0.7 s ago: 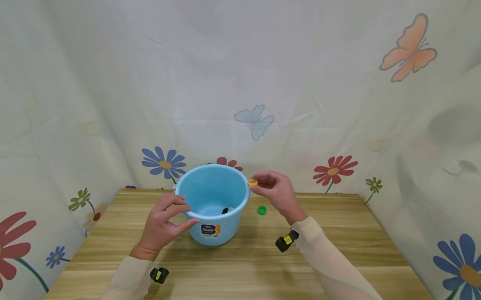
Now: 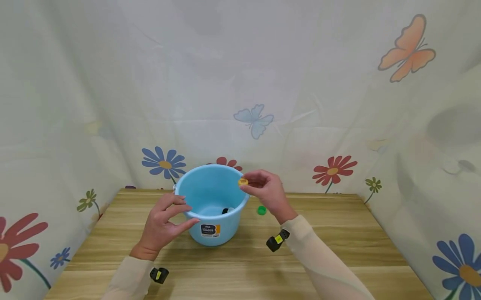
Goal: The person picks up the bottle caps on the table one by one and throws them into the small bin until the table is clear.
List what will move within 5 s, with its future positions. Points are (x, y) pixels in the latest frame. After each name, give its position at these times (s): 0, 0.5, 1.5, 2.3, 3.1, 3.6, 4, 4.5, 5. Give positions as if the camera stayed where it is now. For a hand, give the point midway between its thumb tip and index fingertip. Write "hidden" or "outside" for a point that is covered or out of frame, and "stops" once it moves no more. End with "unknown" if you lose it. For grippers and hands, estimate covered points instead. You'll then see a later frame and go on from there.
right hand: (237, 180) (233, 179) (231, 180) (231, 175) (241, 175) (250, 177) (253, 181) (255, 188) (254, 194)

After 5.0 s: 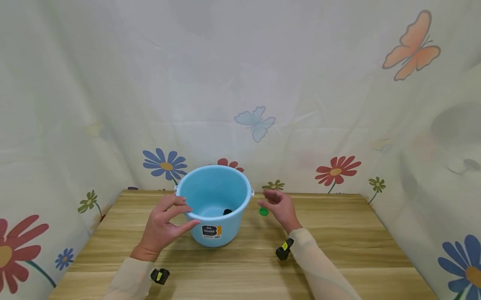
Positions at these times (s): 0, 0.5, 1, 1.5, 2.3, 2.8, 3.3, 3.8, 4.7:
right hand: (256, 195) (257, 200) (257, 205) stops

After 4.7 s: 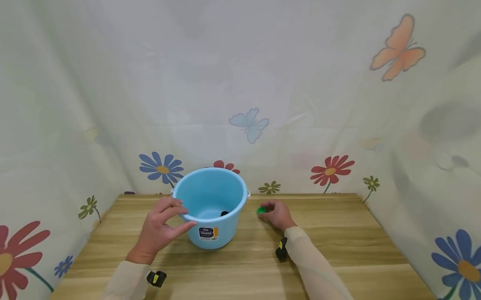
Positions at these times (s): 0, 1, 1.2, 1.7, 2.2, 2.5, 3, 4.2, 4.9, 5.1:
green bottle cap: (262, 211) (264, 207) (264, 204) (267, 197) (264, 191) (262, 188) (256, 183) (238, 183) (235, 183) (234, 183)
right hand: (254, 210) (257, 206) (257, 203) (260, 196) (258, 191) (255, 187) (249, 184) (231, 183) (228, 183) (227, 184)

